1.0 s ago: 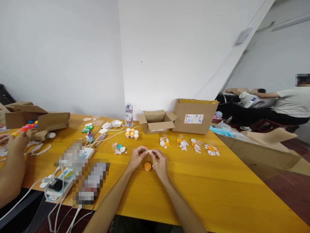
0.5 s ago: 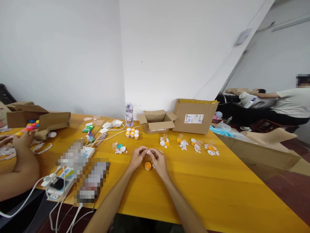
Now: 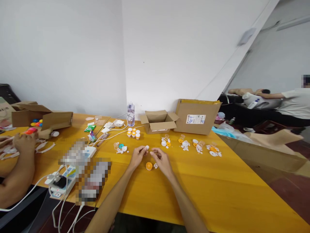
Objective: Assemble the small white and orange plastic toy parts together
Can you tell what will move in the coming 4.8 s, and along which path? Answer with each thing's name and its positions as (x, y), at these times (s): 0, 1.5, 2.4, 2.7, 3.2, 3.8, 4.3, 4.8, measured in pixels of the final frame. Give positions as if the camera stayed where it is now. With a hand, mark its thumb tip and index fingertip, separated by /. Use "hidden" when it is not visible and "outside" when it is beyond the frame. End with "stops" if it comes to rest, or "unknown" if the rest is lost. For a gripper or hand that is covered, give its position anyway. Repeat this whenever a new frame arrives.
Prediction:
small white plastic toy insert: (156, 166) (156, 164) (150, 146) (152, 146) (152, 147) (149, 149) stops
right hand: (149, 153)/(148, 152) (157, 165)/(152, 166) (151, 145)/(147, 145) (151, 147)/(150, 144) (151, 147)/(149, 147) (152, 149)/(146, 148) stops

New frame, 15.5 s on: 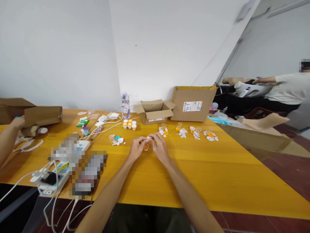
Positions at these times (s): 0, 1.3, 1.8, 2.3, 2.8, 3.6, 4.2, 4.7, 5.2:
left hand: (148, 139)/(150, 142) (148, 138)/(149, 140) (148, 138)/(149, 138) (147, 138)/(149, 137) (148, 138)/(148, 137) stops

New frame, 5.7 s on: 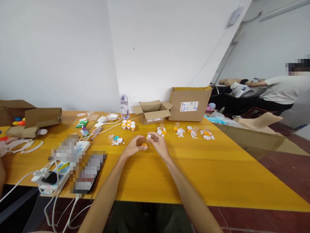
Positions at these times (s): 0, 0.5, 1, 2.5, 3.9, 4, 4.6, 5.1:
small white plastic toy body: (149, 137) (146, 141) (145, 143) (145, 144) hidden hidden hidden hidden
left hand: (147, 148)/(146, 140) (146, 149)/(146, 145) stops
right hand: (146, 138)/(145, 136) (144, 142)/(142, 142) (143, 143)/(142, 144) stops

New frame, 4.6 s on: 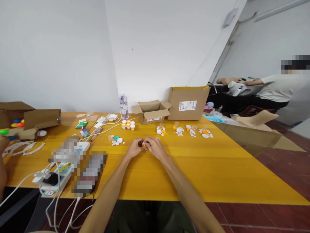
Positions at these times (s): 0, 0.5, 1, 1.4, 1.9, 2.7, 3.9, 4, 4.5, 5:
round orange toy base: (144, 146) (144, 146) (144, 145) (143, 144) (143, 143) (144, 140) (147, 140) (147, 141) (146, 141) (144, 140)
clear plastic toy cap: hidden hidden hidden (154, 141) (149, 141) (149, 141) (147, 144) (147, 144) (145, 144) hidden
left hand: (148, 149)/(146, 146) (147, 149)/(146, 146) (147, 149)/(147, 144) (145, 147)/(146, 143) (145, 146)/(146, 141) (147, 142)/(147, 139) (146, 138)/(146, 142) stops
right hand: (144, 143)/(143, 146) (143, 143)/(143, 145) (150, 138)/(151, 138) (152, 141)/(151, 139) (145, 143)/(143, 142) (146, 143)/(145, 140) (144, 144)/(144, 139) (144, 143)/(144, 141) stops

